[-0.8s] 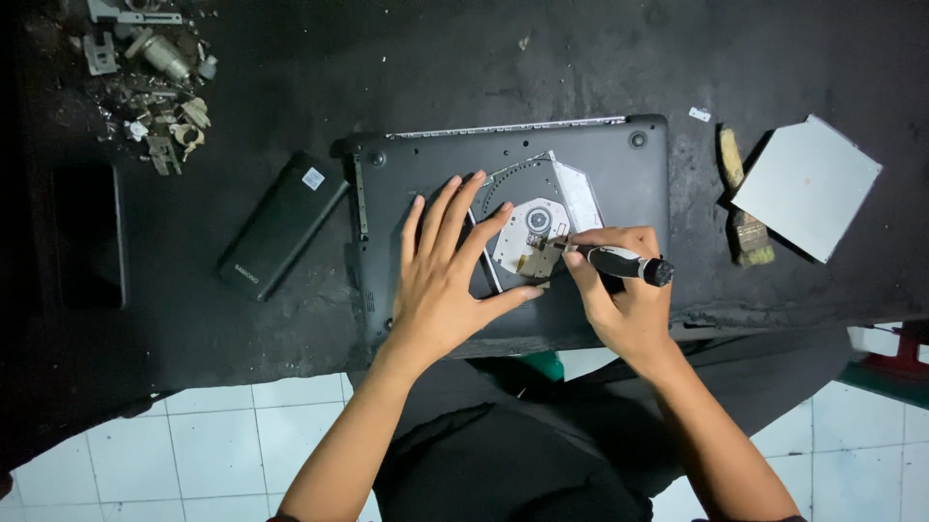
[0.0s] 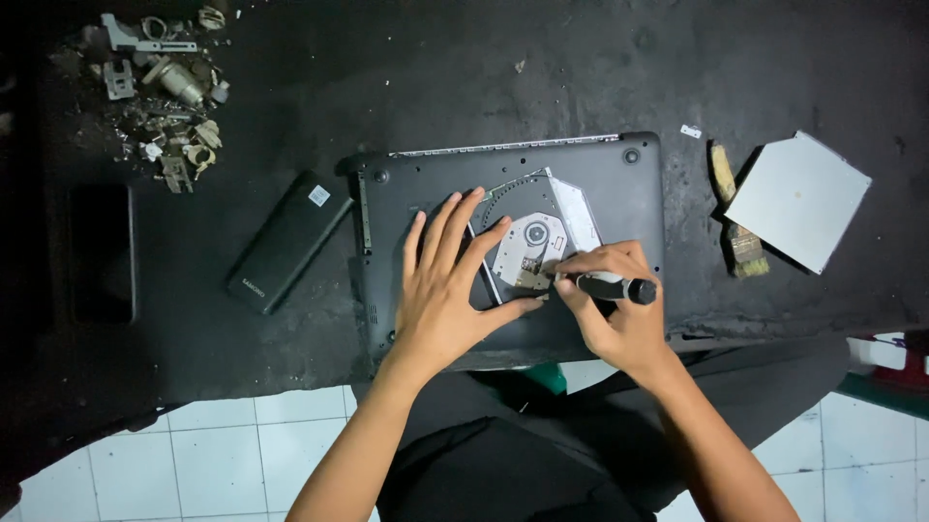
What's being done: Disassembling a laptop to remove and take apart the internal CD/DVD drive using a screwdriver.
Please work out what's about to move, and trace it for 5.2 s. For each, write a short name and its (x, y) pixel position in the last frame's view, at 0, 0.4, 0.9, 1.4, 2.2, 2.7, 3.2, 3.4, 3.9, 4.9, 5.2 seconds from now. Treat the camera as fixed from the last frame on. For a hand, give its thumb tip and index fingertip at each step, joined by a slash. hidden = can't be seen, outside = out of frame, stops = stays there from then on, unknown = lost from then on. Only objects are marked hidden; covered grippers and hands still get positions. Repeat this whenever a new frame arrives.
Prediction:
right hand: (562, 279)/(557, 273) (562, 278)/(559, 270) (561, 279)/(559, 271) (559, 282)/(560, 272) (561, 282)/(561, 274) (557, 283)/(558, 274) (566, 265)/(566, 254) (568, 269)/(563, 259) (557, 284)/(554, 274) (563, 274)/(560, 270) (562, 278)/(561, 272)

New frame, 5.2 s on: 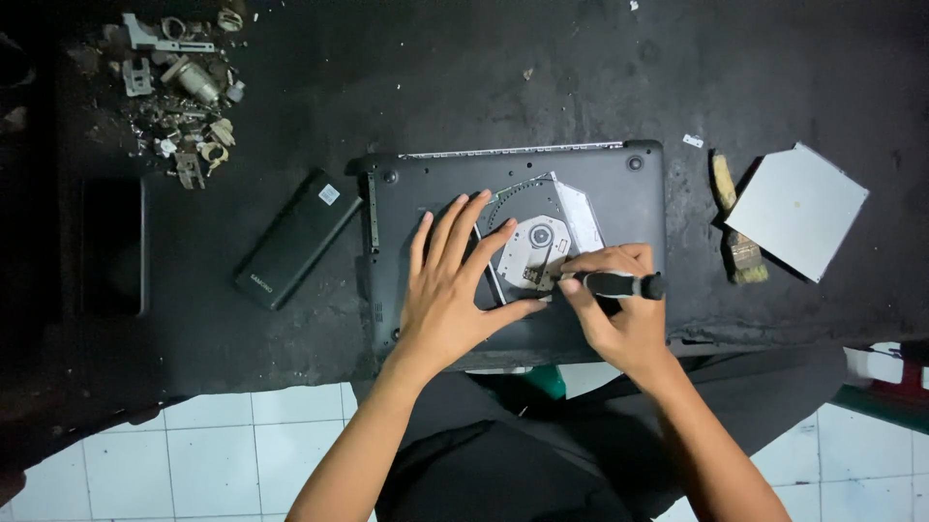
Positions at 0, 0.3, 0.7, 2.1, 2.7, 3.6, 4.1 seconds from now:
black and silver screwdriver: (613, 284) (621, 279) (621, 275) (587, 247) (570, 285) (575, 269) (585, 242)
right hand: (566, 279)/(564, 273) (577, 274)/(580, 269) (577, 271)/(578, 264) (552, 255)/(571, 251) (545, 288)/(549, 282) (543, 275)/(553, 267) (556, 248)/(564, 246)

